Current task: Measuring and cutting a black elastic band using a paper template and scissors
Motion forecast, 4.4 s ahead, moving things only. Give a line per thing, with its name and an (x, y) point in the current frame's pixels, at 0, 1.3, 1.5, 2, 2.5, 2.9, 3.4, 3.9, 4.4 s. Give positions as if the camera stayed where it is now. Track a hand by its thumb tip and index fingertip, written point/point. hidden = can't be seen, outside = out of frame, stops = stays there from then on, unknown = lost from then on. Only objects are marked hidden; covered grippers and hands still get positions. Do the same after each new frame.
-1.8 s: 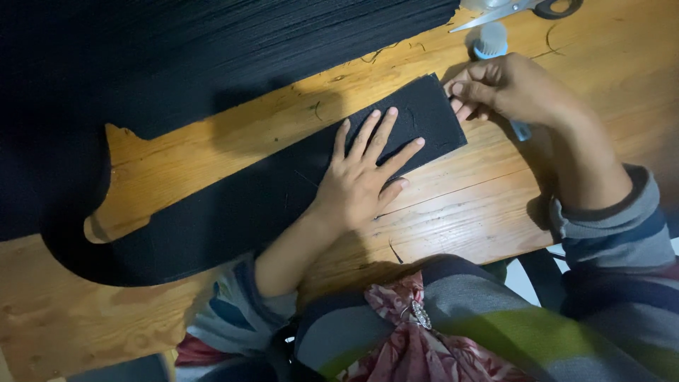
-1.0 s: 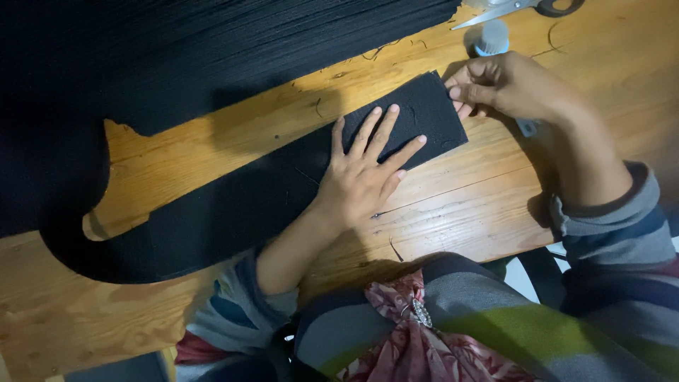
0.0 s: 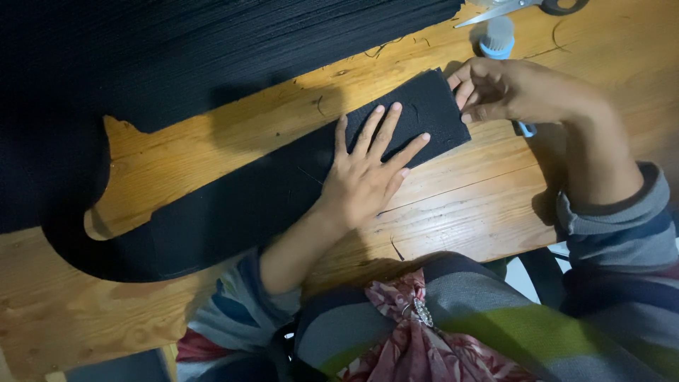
black elastic band: (284, 187) (291, 185) (298, 175) (331, 158) (333, 149) (344, 136) stops
left hand: (404, 171)/(426, 137) (410, 177)/(426, 132) (400, 176)/(405, 125) (331, 203)/(332, 153) (283, 211)/(270, 163) (297, 196)/(286, 148) stops
right hand: (468, 121)/(447, 95) (460, 95)/(461, 88) (479, 81)/(489, 72) (523, 51)/(540, 54) (532, 47)/(545, 53) (556, 43)/(564, 36) (560, 48)/(568, 58) (558, 48)/(567, 45) (559, 52)/(563, 61)

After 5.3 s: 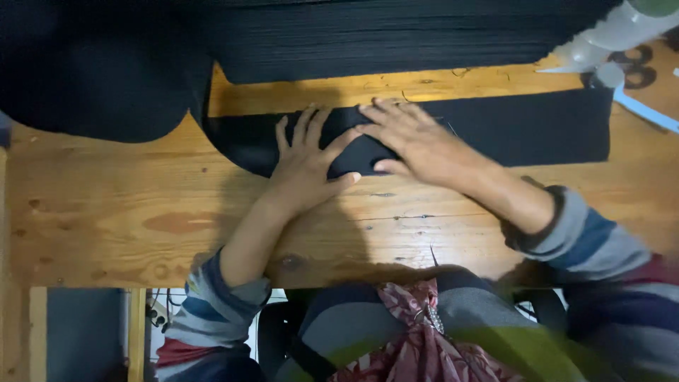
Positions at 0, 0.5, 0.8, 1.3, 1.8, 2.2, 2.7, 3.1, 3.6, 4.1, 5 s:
black elastic band: (387, 138) (384, 137) (381, 137) (378, 139) (376, 138) (373, 138) (354, 141) (350, 140) (357, 142) (359, 139) (364, 142)
left hand: (357, 179)/(358, 132) (335, 162)/(328, 114) (152, 89)/(106, 51) (96, 160)/(69, 112) (71, 158)/(39, 118) (130, 114)/(107, 99) (162, 178)/(158, 183) (271, 141)/(269, 121) (294, 117)/(284, 104) (303, 113)/(298, 110) (304, 119)/(304, 115)
right hand: (372, 171)/(362, 131) (366, 166)/(349, 129) (368, 167)/(348, 125) (367, 167)/(348, 125) (367, 167)/(348, 125) (367, 166)/(348, 126) (369, 166)/(351, 124) (369, 165)/(355, 128) stops

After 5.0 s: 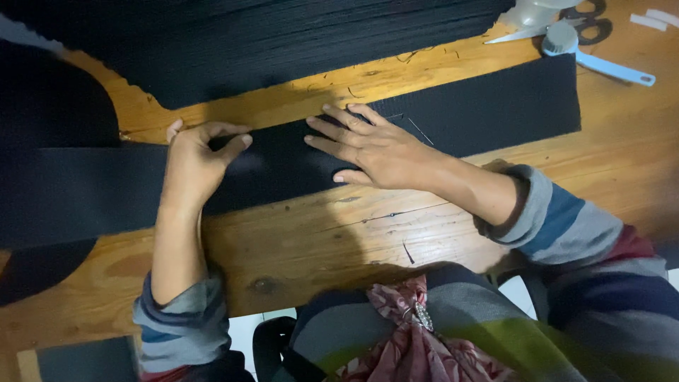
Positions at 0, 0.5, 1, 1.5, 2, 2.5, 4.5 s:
right hand: (333, 178)/(310, 142) (332, 179)/(311, 142) (334, 179)/(313, 141) (335, 180)/(312, 143) (335, 182)/(313, 146) (392, 123)/(379, 120) outside

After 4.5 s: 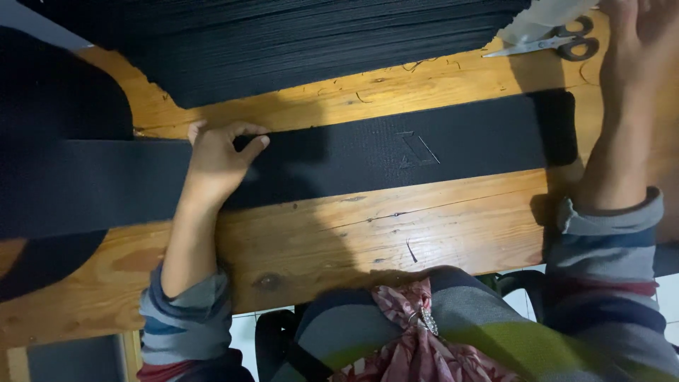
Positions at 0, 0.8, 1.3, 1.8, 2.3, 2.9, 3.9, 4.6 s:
black elastic band: (324, 160) (326, 160) (325, 160) (324, 160) (326, 159) (309, 154) (296, 160) (298, 157)
black-handled scissors: (550, 44) (550, 46) (529, 60) (525, 70) (454, 73) stops
left hand: (268, 137)/(268, 133) (267, 136)/(266, 134) (266, 138)/(268, 134) (265, 135)/(267, 133) (267, 138)/(269, 132) (243, 134)/(245, 130) (229, 134)/(230, 132) (227, 134)/(228, 131)
right hand: outside (571, 53)/(569, 32) (558, 71)/(549, 47) (566, 67)/(558, 50) (575, 57)/(577, 54) (545, 100)/(559, 96) (537, 112)/(541, 97) (537, 113)/(536, 91)

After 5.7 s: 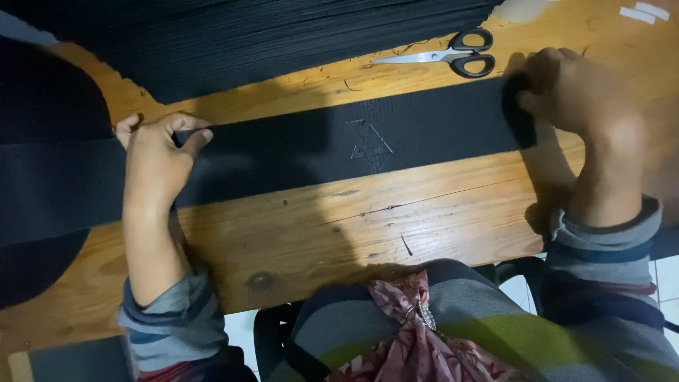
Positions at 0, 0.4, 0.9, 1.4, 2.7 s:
black elastic band: (286, 152) (287, 152) (285, 152) (287, 155) (356, 143)
left hand: (210, 130)/(213, 128) (210, 131)/(212, 127) (208, 133)/(211, 130) (209, 134)/(212, 131) (288, 128)/(286, 121)
right hand: (531, 96)/(545, 76) (511, 104)/(530, 79) (526, 95)/(523, 67) (538, 88)/(534, 76) (606, 56)/(608, 46)

